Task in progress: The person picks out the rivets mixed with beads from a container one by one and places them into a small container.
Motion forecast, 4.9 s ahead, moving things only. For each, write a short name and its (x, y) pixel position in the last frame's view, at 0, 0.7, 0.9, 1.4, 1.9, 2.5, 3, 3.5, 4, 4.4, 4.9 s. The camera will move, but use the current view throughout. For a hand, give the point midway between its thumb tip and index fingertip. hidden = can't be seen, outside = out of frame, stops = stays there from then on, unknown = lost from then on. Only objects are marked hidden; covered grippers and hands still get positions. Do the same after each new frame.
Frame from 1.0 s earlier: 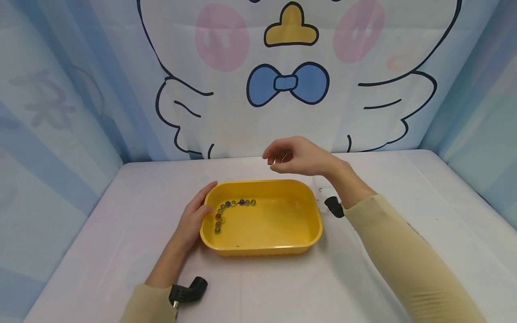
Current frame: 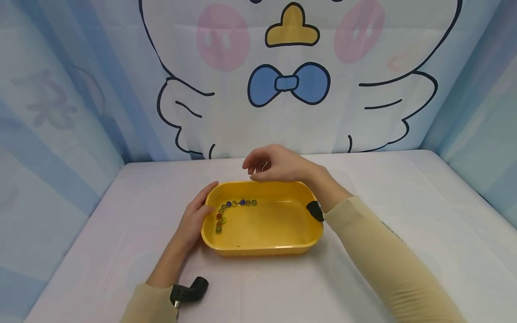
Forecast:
small metal rivet: (238, 205) (238, 205) (238, 205) (238, 205) (238, 205) (238, 206) (235, 210) (234, 217) (233, 217) (233, 217) (233, 221)
right hand: (251, 174) (239, 189) (238, 192) (238, 198) (240, 204) (239, 207) (240, 211) (239, 216) (237, 215) (236, 217) (234, 220)

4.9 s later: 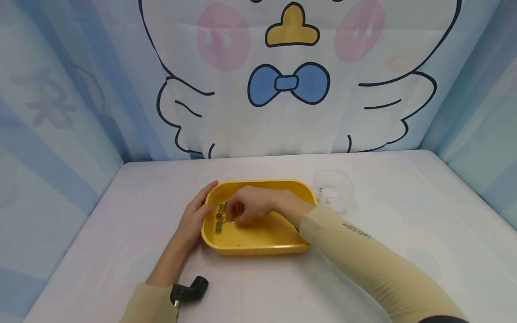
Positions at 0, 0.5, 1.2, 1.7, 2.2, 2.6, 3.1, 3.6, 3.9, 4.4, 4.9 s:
small metal rivet: (233, 221) (233, 224) (232, 227) (232, 225) (233, 212) (234, 206) (239, 196) (251, 183) (261, 176) (289, 170) (317, 173)
right hand: (234, 220) (234, 224) (234, 227) (236, 223) (236, 212) (237, 206) (241, 197) (254, 184) (264, 177) (292, 171) (319, 174)

